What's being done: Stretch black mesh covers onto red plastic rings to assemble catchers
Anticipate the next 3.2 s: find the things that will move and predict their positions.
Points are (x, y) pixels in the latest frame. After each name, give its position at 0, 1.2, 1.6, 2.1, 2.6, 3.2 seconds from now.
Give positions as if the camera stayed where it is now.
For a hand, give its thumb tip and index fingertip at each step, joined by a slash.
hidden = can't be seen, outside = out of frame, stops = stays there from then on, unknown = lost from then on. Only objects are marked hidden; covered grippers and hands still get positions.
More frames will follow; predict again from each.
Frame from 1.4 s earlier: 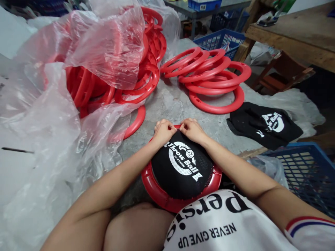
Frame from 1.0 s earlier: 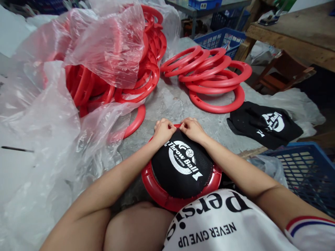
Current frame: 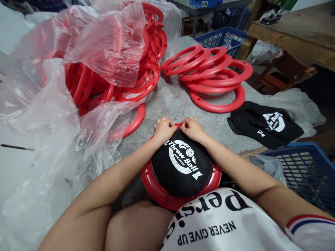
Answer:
left hand: (174, 127)/(174, 129) (169, 132)/(168, 135) (169, 135)/(167, 136) (168, 130)/(168, 133) stops
right hand: (183, 126)/(182, 129) (185, 125)/(182, 123) (181, 124)/(176, 123) (175, 128)/(176, 131) stops

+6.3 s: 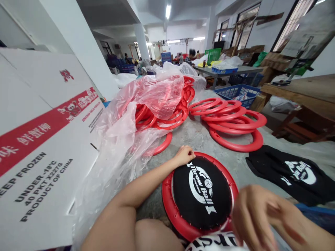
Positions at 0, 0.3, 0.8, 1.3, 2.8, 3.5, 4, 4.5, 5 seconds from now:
left hand: (194, 156)/(193, 157) (195, 153)/(196, 154) (194, 158)/(196, 161) (194, 158)/(195, 160) (192, 156)/(193, 158) (186, 158)/(190, 160) (189, 162)/(191, 162) (189, 159)/(189, 160) (188, 158)/(189, 160)
right hand: (316, 249)/outside (220, 147)/(218, 151) (201, 158)/(201, 159) (199, 159)/(199, 160) (199, 157)/(200, 159) (197, 158)/(196, 159) (194, 160)/(193, 160) stops

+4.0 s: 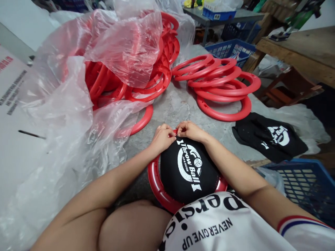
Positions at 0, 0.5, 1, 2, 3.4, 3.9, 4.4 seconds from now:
red plastic ring with black mesh cover: (187, 172) (188, 172) (188, 172) (188, 172) (192, 164) stops
left hand: (174, 138)/(176, 138) (173, 135)/(174, 136) (173, 134)/(174, 136) (172, 134)/(173, 136) (184, 130)/(188, 129) (187, 129)/(188, 130) (186, 128)/(188, 130)
right hand: (179, 135)/(179, 136) (179, 134)/(179, 135) (179, 133)/(180, 135) (180, 133)/(181, 135) (192, 132)/(193, 132) (193, 130)/(193, 131) (192, 128)/(193, 131)

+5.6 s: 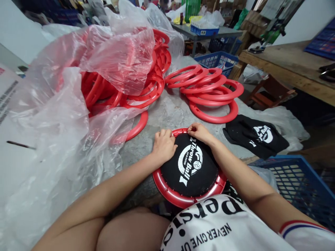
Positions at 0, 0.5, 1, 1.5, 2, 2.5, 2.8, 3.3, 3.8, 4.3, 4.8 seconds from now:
left hand: (177, 146)/(174, 143) (175, 140)/(177, 135) (176, 142)/(178, 138) (171, 137)/(175, 133) (171, 138)/(174, 134) (169, 138)/(173, 136) (170, 137)/(175, 137) (170, 137)/(175, 137) (173, 136)/(175, 133) (174, 141)/(176, 135) (168, 142)/(170, 137)
right hand: (189, 134)/(188, 133) (191, 133)/(190, 133) (191, 133)/(190, 133) (191, 131)/(189, 130) (178, 136)/(177, 137) (178, 135)/(179, 136) (179, 135)/(179, 136) (178, 134)/(179, 135) (178, 135)/(174, 134) (175, 138)/(175, 137) (175, 137)/(175, 138)

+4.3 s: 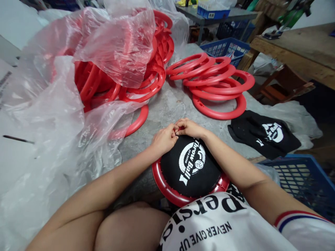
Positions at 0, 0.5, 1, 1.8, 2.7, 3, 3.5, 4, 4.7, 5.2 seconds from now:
left hand: (175, 137)/(177, 131) (169, 139)/(170, 133) (168, 137)/(169, 132) (166, 136)/(170, 135) (170, 133)/(174, 131) (178, 138)/(178, 139) (180, 142)/(178, 139) (180, 138)/(178, 139) (177, 133)/(177, 135) (175, 132)/(176, 134)
right hand: (176, 134)/(175, 134) (176, 134)/(176, 134) (174, 134)/(174, 135) (172, 132)/(174, 134) (190, 134)/(190, 131) (189, 133)/(187, 132) (185, 135)/(184, 133) (185, 134)/(183, 134) (184, 131)/(184, 133) (184, 129)/(183, 132)

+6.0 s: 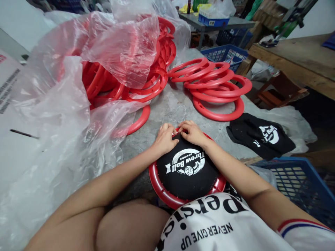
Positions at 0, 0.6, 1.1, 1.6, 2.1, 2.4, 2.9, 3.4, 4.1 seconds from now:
left hand: (177, 140)/(176, 135) (174, 142)/(173, 139) (175, 143)/(175, 140) (171, 135)/(171, 137) (170, 133)/(170, 136) (170, 134)/(171, 136) (174, 137)/(178, 137) (180, 137)/(182, 135) (178, 133)/(180, 135)
right hand: (182, 133)/(179, 133) (177, 133)/(177, 134) (178, 133)/(178, 134) (177, 132)/(178, 133) (176, 130)/(177, 133) (177, 130)/(178, 133) (194, 130)/(192, 130) (185, 133)/(185, 134) (185, 131)/(186, 132)

